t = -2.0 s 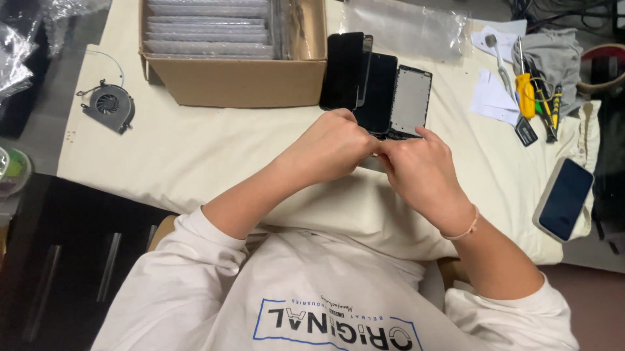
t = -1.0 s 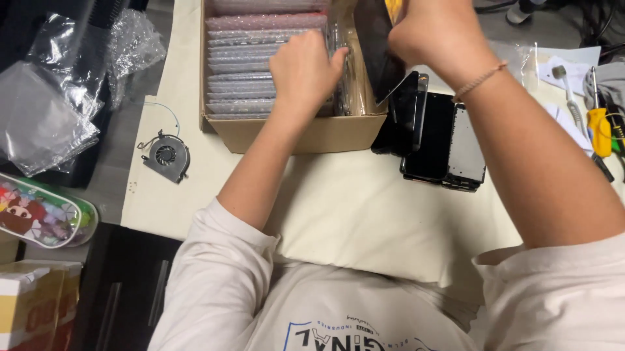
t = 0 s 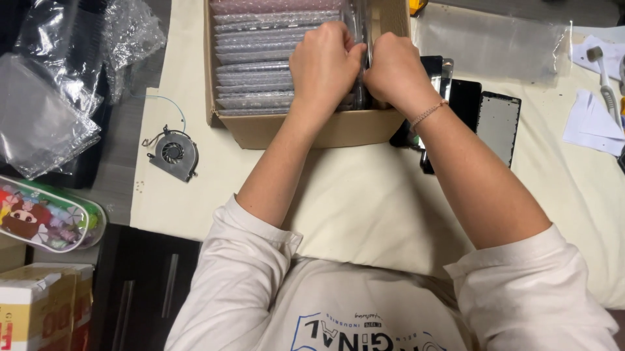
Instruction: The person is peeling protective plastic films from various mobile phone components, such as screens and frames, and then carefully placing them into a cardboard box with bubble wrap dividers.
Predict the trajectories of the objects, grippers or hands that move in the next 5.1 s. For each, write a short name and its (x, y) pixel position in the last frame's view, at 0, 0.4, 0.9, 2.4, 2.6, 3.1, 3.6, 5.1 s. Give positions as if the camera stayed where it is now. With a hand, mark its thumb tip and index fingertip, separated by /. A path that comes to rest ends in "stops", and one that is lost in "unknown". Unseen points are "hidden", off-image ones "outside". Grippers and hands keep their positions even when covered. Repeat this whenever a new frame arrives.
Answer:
clear plastic sleeve: (383, 83) (384, 91) (394, 86) outside outside (456, 175) (543, 211) (450, 211)
grey-backed phone screen with black rim: (499, 129) (499, 129) (499, 129) (499, 129) (499, 129) (499, 129) (499, 129) (504, 141)
left hand: (361, 47)/(346, 52) (361, 44)/(344, 45) (346, 25)/(335, 19) outside outside (371, 163)/(367, 160) (536, 234)/(541, 156) (452, 144)/(463, 142)
right hand: (374, 70)/(382, 71) (361, 66)/(386, 81) (412, 62)/(428, 86) outside outside (530, 216)/(535, 206) (555, 192)/(546, 182) (527, 131)/(532, 121)

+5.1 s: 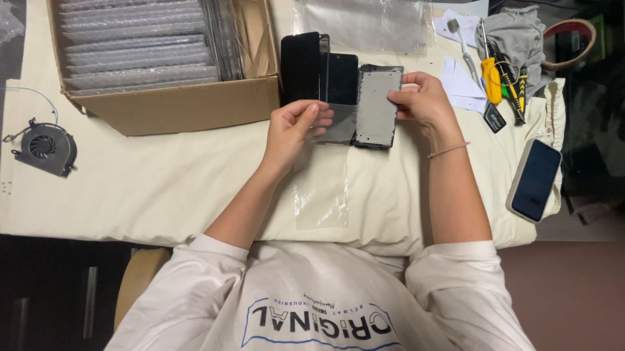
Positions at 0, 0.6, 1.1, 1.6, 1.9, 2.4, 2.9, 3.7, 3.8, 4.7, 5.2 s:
clear plastic sleeve: (323, 171) (331, 183) (328, 183) (326, 188) (324, 192) (329, 176) (324, 172) (337, 145) (335, 146) (355, 135) (348, 144)
grey-backed phone screen with black rim: (378, 106) (413, 73) (401, 86) (379, 104) (376, 111) (352, 136) (343, 139) (335, 143) (331, 146) (353, 148) (348, 144)
left hand: (316, 107)/(327, 106) (343, 126)/(347, 117) (336, 123)/(347, 117) (343, 128)/(343, 109) (342, 126)/(341, 107) (338, 120)/(339, 103) (333, 115)/(336, 102) (342, 116)/(347, 100) (343, 117)/(347, 100) (329, 130)/(320, 106) (324, 124)/(310, 101)
right hand: (392, 94)/(399, 87) (430, 84)/(447, 62) (419, 92)/(433, 68) (399, 100)/(425, 66) (403, 101)/(418, 78) (383, 117)/(384, 101) (380, 123)/(380, 113) (360, 137)/(370, 105) (361, 131)/(363, 117) (388, 132)/(405, 109) (368, 148)/(376, 130)

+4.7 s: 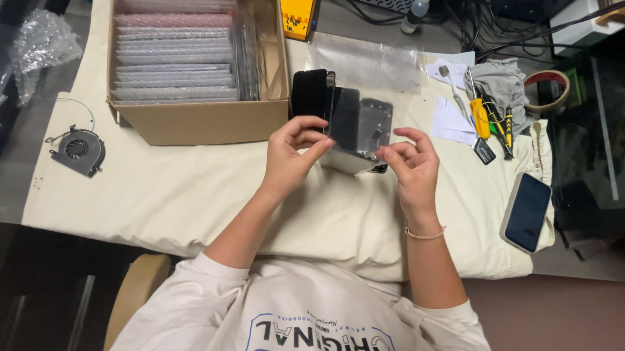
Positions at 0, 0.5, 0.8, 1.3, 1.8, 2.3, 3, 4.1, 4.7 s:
clear plastic sleeve: (353, 146) (347, 155) (344, 158) (365, 156) (316, 131) (289, 26) (249, 39) (263, 43) (263, 43)
grey-backed phone screen with black rim: (352, 160) (347, 156) (344, 159) (365, 158) (316, 134) (289, 26) (249, 39) (263, 43) (263, 43)
clear plastic sleeve: hidden hidden hidden hidden hidden hidden hidden (366, 58) (398, 36)
left hand: (331, 143)/(325, 122) (327, 138)/(315, 118) (344, 148)/(343, 119) (336, 144)/(339, 134) (309, 126)/(313, 119) (277, 76)/(253, 7) (251, 64)/(221, 7) (356, 91)/(357, 68) (377, 73)/(366, 25)
right hand: (384, 148)/(399, 129) (365, 162)/(373, 146) (370, 158)/(372, 151) (380, 146)/(378, 143) (334, 135)/(329, 125) (319, 23)/(318, 25) (267, 58)/(269, 54) (403, 75)/(416, 75) (432, 41)/(434, 38)

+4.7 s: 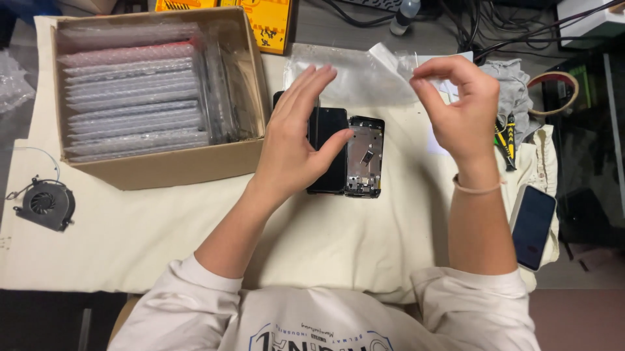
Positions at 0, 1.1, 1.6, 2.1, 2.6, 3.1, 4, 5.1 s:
clear plastic sleeve: (376, 73) (313, 221) (311, 222) (310, 222) (308, 225) (307, 221) (315, 212) (311, 220)
small black phone component: (368, 156) (368, 156) (368, 156) (363, 160) (354, 165) (341, 181) (316, 208) (314, 211)
metal phone frame with black ends: (364, 157) (364, 157) (364, 157) (364, 157) (364, 157) (364, 157) (367, 155) (380, 134)
left hand: (351, 130)/(334, 77) (303, 160)/(307, 151) (319, 168)/(319, 159) (320, 170)/(317, 159) (326, 178)/(321, 164) (319, 175)/(315, 163) (320, 172)/(316, 160) (324, 181)/(319, 167)
right hand: (416, 79)/(418, 77) (327, 256)/(327, 249) (372, 157)/(385, 151) (376, 157)/(387, 149) (354, 166)/(365, 159) (346, 180)/(347, 171) (375, 149)/(394, 143) (399, 136)/(412, 134)

